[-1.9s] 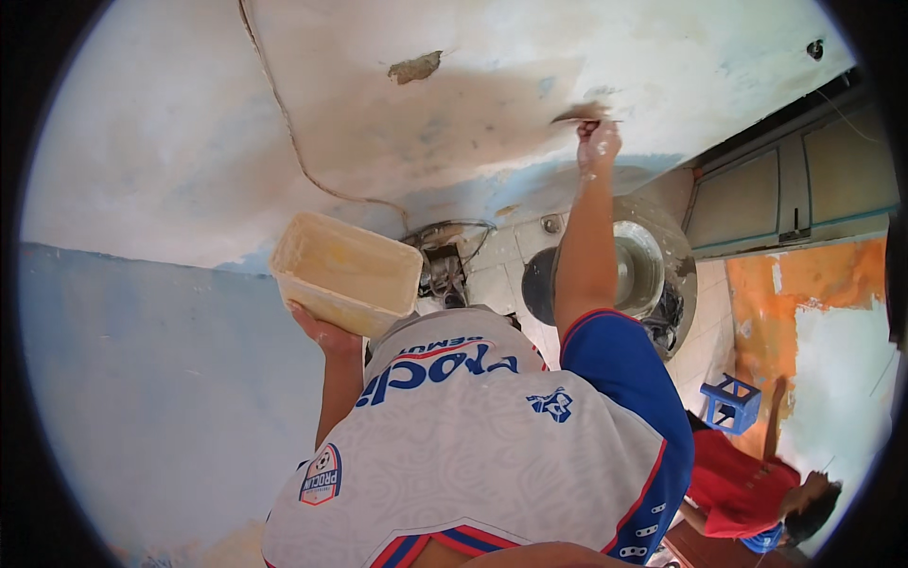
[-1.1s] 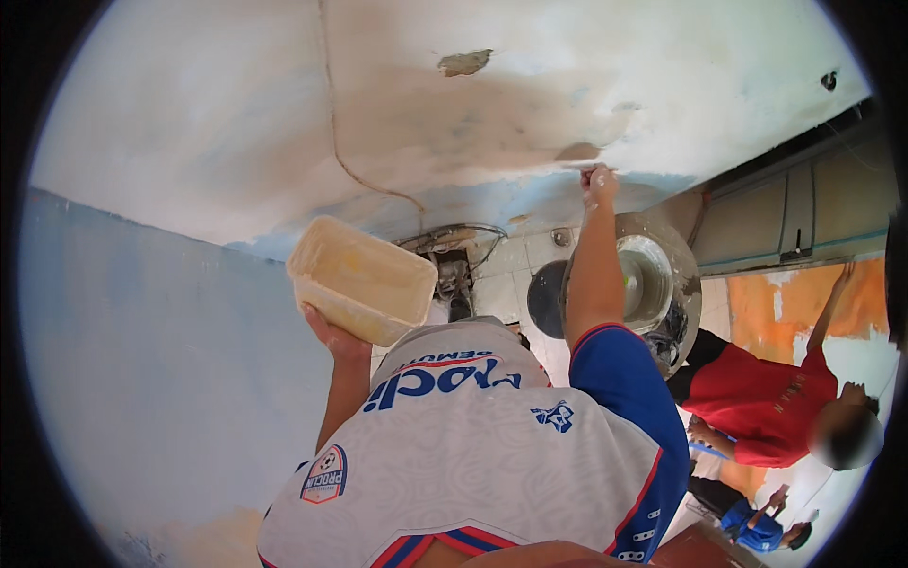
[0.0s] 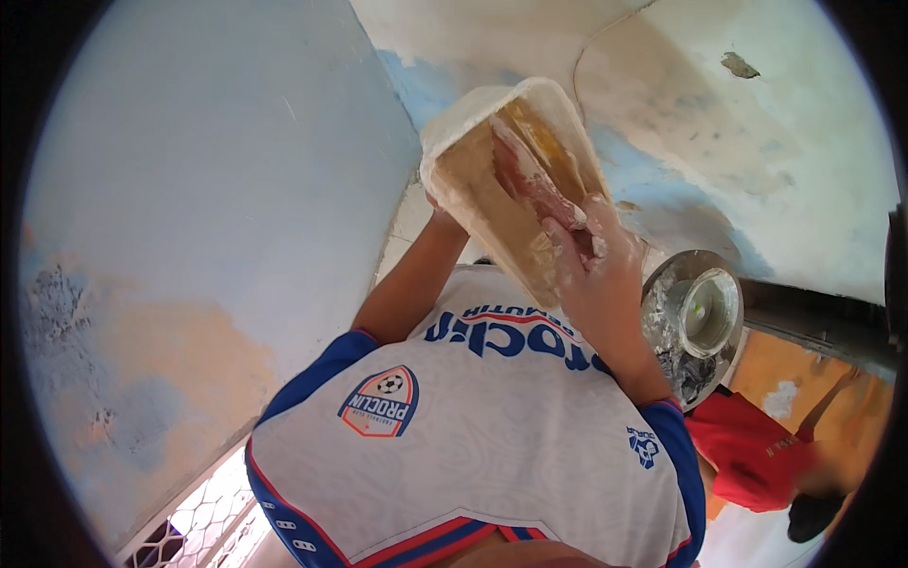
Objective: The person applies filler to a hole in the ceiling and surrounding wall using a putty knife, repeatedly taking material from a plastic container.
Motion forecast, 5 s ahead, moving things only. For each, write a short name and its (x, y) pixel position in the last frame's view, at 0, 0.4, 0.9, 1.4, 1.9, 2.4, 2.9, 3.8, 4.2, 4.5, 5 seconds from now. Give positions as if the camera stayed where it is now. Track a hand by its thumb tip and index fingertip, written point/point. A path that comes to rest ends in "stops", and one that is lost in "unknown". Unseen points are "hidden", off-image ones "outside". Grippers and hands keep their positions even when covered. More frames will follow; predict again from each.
beige plastic filler container: (508, 192) (504, 190) (513, 197) (563, 171) (630, 170) (621, 170) (630, 167) (597, 142) (550, 123) (559, 125) (573, 127)
red putty scraper: (539, 192) (512, 188) (543, 199) (674, 192) (723, 168) (705, 156) (724, 156) (756, 191) (734, 158) (743, 151) (715, 147)
left hand: (424, 171)/(470, 134) (448, 149)/(493, 134) (430, 161)/(476, 138) (487, 139)/(536, 117) (594, 132)/(617, 129) (589, 139)/(605, 134) (585, 143)/(601, 137) (549, 114)/(561, 101) (501, 102)/(516, 88) unknown
right hand: (557, 224)/(568, 215) (534, 221)/(547, 209) (560, 250)/(568, 216) (679, 235)/(693, 218) (729, 204)/(735, 190) (718, 186)/(721, 170) (737, 183)/(739, 167) (743, 191)/(737, 197) (716, 162)/(715, 170) (720, 148)/(720, 155) (700, 150)/(703, 158)

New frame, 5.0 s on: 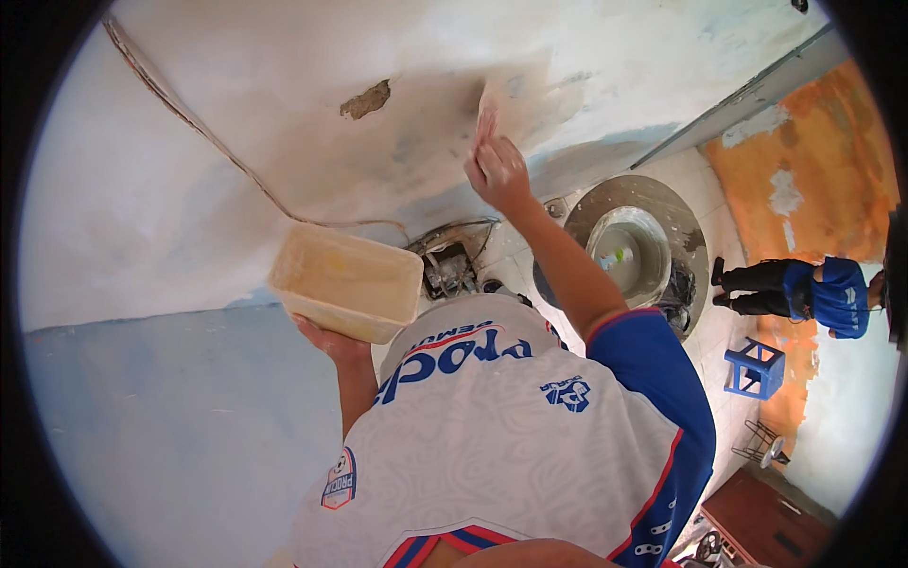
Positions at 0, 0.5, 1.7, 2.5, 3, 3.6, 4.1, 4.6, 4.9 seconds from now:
beige plastic filler container: (346, 281) (360, 278) (354, 310) (313, 349) hidden hidden hidden hidden hidden
red putty scraper: (485, 131) (522, 161) (496, 109) (566, 86) (549, 83) (485, 118) (473, 121) (484, 112) (551, 88)
left hand: (291, 319)/(299, 277) (310, 321)/(312, 279) (322, 349)/(324, 307) (284, 370)/(295, 333) unknown
right hand: (473, 153)/(483, 160) (501, 157)/(505, 162) (495, 123)/(495, 130) (549, 105)/(546, 116) (520, 108)/(523, 115) (476, 142)/(482, 151) (465, 155)/(477, 158) (473, 146)/(484, 153) (521, 111)/(529, 123)

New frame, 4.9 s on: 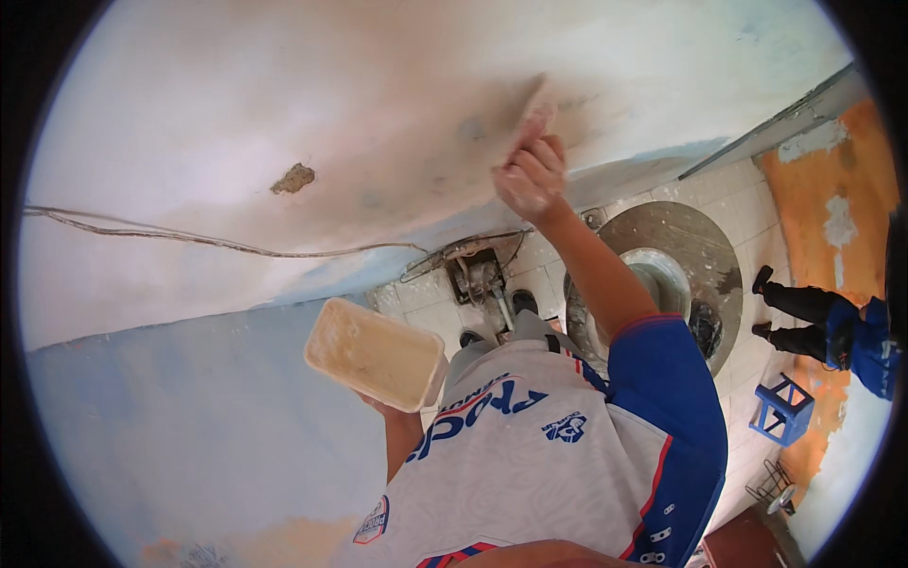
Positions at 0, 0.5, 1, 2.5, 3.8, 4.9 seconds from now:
beige plastic filler container: hidden hidden hidden (342, 352) (357, 334) (346, 344)
red putty scraper: (532, 125) (510, 119) (621, 127) (544, 178) (345, 360) (348, 367)
right hand: (495, 158)/(504, 174) (483, 151)/(488, 168) (609, 148)/(611, 162) (543, 206)/(548, 208) (370, 367)/(363, 369) (361, 374)/(353, 350)

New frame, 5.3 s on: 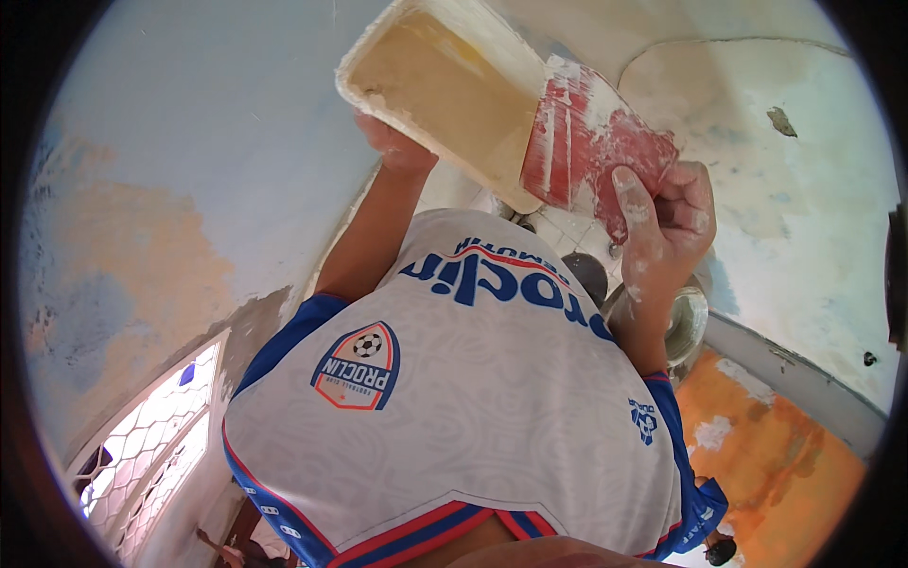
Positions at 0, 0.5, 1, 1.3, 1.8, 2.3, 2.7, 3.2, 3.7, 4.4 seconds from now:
beige plastic filler container: (451, 97) (438, 93) (461, 103) (467, 114) (468, 134) (493, 111) (532, 113) (598, 123) (669, 144) (683, 173)
red putty scraper: (592, 146) (565, 150) (568, 141) (560, 124) (538, 73) (585, 83) (634, 121) (721, 149) (801, 223) (853, 222)
left hand: (355, 94)/(400, 50) (346, 99)/(391, 54) (374, 112)/(432, 66) (397, 107)/(444, 62) (396, 113)/(450, 78) (417, 89)/(464, 73) (459, 84)/(501, 77) (540, 81)/(578, 84) (631, 95)/(653, 102) (655, 134)/(668, 136)
right hand: (624, 172)/(645, 167) (600, 181)/(629, 184) (612, 184)/(636, 181) (598, 169)/(621, 151) (586, 107)/(597, 75) (630, 108)/(637, 82) (679, 149)/(693, 134) (728, 188)/(746, 173) (813, 249)/(822, 244) (867, 243)/(869, 239)

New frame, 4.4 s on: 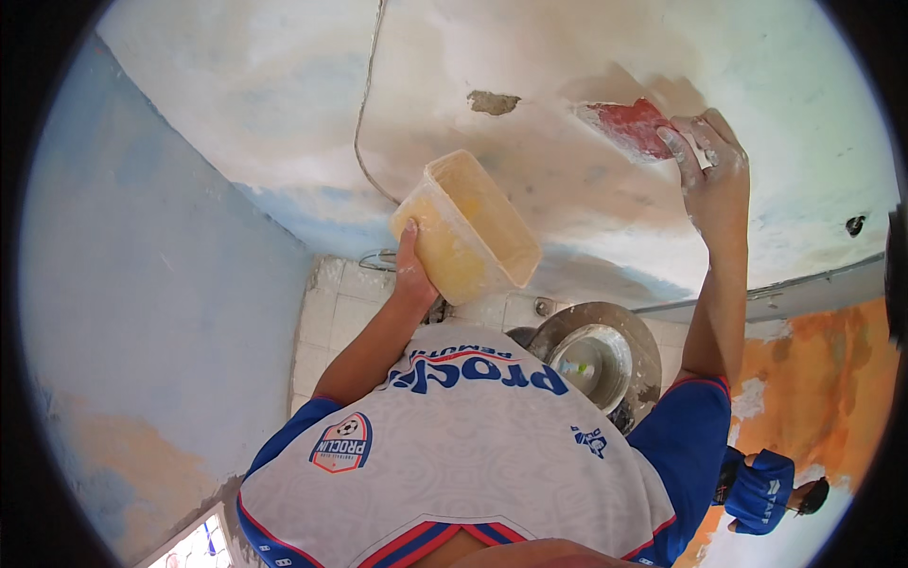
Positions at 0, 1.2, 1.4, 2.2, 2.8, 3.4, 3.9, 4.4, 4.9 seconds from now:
beige plastic filler container: (465, 227) (438, 252) (433, 258) (416, 261) (403, 250) (394, 245) (374, 251) (377, 254) (371, 269)
red putty scraper: (631, 126) (580, 152) (606, 139) (615, 165) (610, 220) (581, 150) (573, 157) stops
left hand: (411, 219)/(441, 206) (383, 249)/(409, 230) (376, 255)/(405, 236) (360, 249)/(394, 235) (347, 230)/(382, 221) (325, 233)/(359, 219) (301, 252)/(335, 227) (310, 250)/(342, 229) (304, 269)/(334, 247)
right hand: (670, 127)/(675, 118) (612, 156)/(616, 149) (630, 152)/(636, 146) (644, 176)/(649, 167) (640, 198)/(645, 199) (588, 136)/(613, 154) (574, 140)/(603, 161) (570, 139)/(602, 158) (570, 139)/(605, 165)

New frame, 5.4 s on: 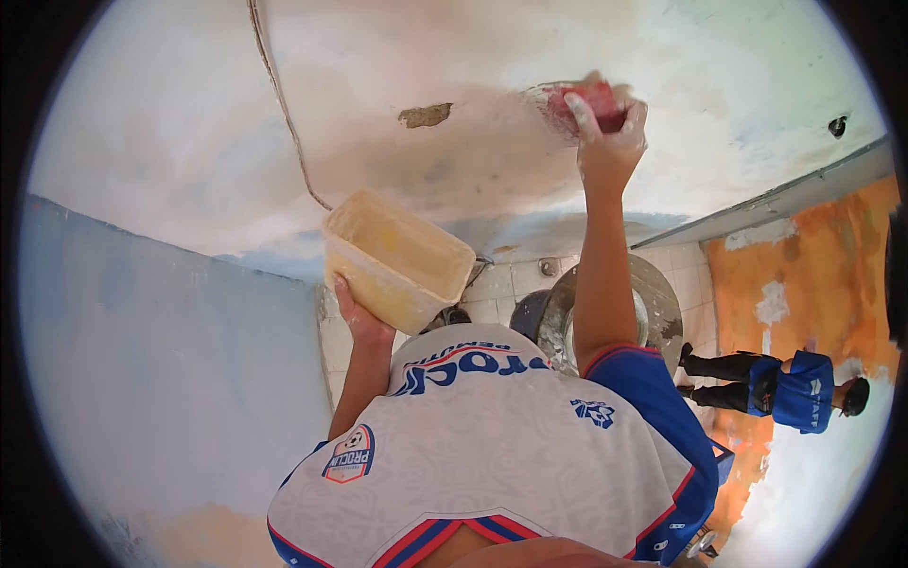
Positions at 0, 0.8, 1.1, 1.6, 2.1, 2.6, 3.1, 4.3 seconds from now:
beige plastic filler container: (397, 261) (379, 265) (379, 262) (384, 265) (381, 267) (380, 267) (379, 268) (372, 270)
red putty scraper: (582, 109) (625, 108) (635, 108) (563, 102) (616, 114) (561, 112) (555, 134) (559, 133)
left hand: (333, 276)/(356, 248) (324, 293)/(341, 260) stops
right hand: (573, 97)/(607, 107) (619, 94)/(643, 108) (637, 97)/(656, 107) (580, 95)/(600, 93) (596, 104)/(626, 109) (561, 107)/(590, 112) (553, 126)/(572, 121) (554, 130)/(584, 128)

